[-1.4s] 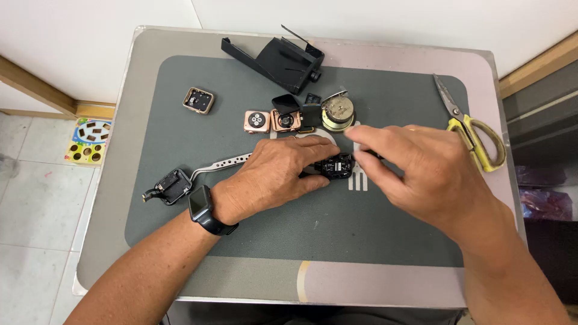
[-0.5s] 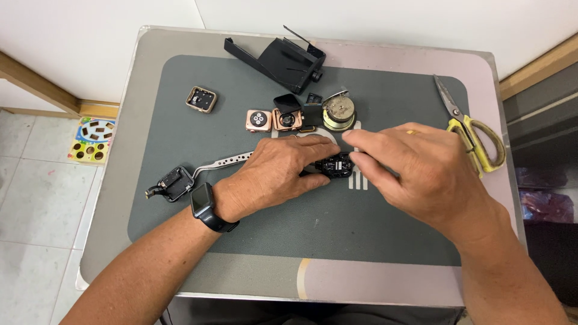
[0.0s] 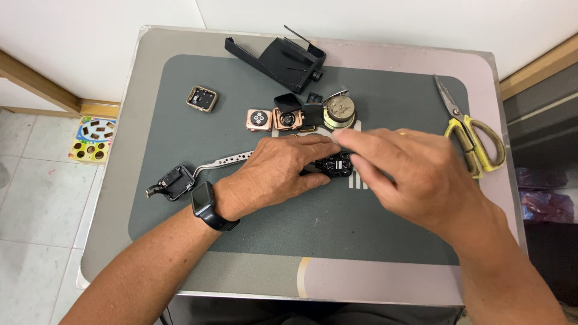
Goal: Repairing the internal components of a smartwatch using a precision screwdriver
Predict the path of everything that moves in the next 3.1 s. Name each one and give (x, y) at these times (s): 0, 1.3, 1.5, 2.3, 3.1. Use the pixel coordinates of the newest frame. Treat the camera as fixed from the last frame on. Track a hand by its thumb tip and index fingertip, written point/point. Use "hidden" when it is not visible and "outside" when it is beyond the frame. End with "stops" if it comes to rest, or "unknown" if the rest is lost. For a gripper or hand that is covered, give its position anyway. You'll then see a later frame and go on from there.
right hand: (360, 147)/(341, 136) (360, 151)/(342, 134) (361, 149)/(340, 135) (364, 149)/(343, 136) (362, 140)/(362, 145)

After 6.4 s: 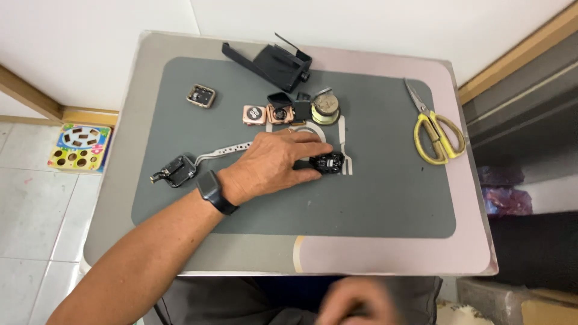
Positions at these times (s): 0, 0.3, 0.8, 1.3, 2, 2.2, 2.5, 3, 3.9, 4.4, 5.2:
black precision screwdriver: hidden (428, 149) (387, 106) (369, 137) (366, 136) (363, 137) stops
right hand: (339, 320)/(325, 321) (443, 133)/(439, 147) (385, 105)/(385, 83) (359, 125)/(367, 126) (354, 125)/(360, 125) (353, 132)/(351, 123) (350, 136)/(352, 133) (352, 140)/(343, 133) (345, 132)/(340, 122) (344, 138)/(335, 128) (350, 134)/(336, 123)

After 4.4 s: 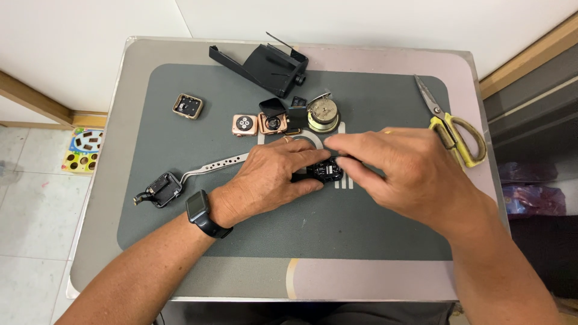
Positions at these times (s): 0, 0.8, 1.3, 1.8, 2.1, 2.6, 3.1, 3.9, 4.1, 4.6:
black precision screwdriver: (359, 161) (361, 156) (365, 162) (369, 167) (368, 163) (353, 158) (358, 155) (350, 158) (359, 154) (353, 157)
right hand: (343, 155)/(330, 145) (350, 150)/(332, 140) (353, 143)/(327, 135) (352, 138)/(344, 149) (349, 142)/(342, 145) (358, 148)/(332, 140) (338, 149)/(337, 134) (349, 155)/(327, 139) (348, 147)/(332, 135) (344, 151)/(327, 139)

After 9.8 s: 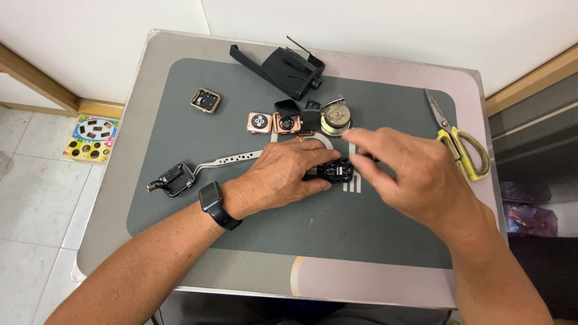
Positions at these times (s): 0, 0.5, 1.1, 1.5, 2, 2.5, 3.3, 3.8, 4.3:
right hand: (355, 154)/(348, 138) (369, 159)/(345, 137) (373, 155)/(351, 131) (373, 154)/(358, 138) (363, 148)/(358, 141) (363, 161)/(342, 144) (364, 150)/(360, 133) (367, 157)/(363, 151) (362, 149)/(355, 136)

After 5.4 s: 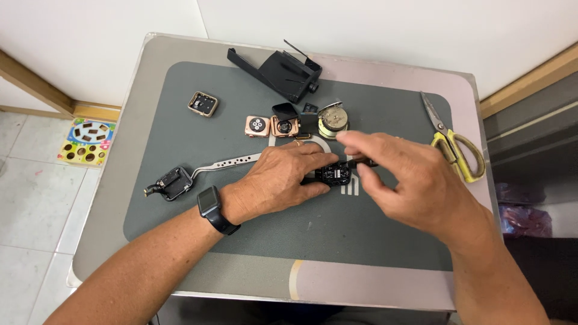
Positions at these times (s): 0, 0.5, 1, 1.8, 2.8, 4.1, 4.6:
right hand: (366, 163)/(342, 138) (357, 154)/(349, 138) (367, 165)/(340, 141) (357, 156)/(352, 146) (359, 153)/(353, 137) (356, 159)/(347, 144) (367, 166)/(343, 146)

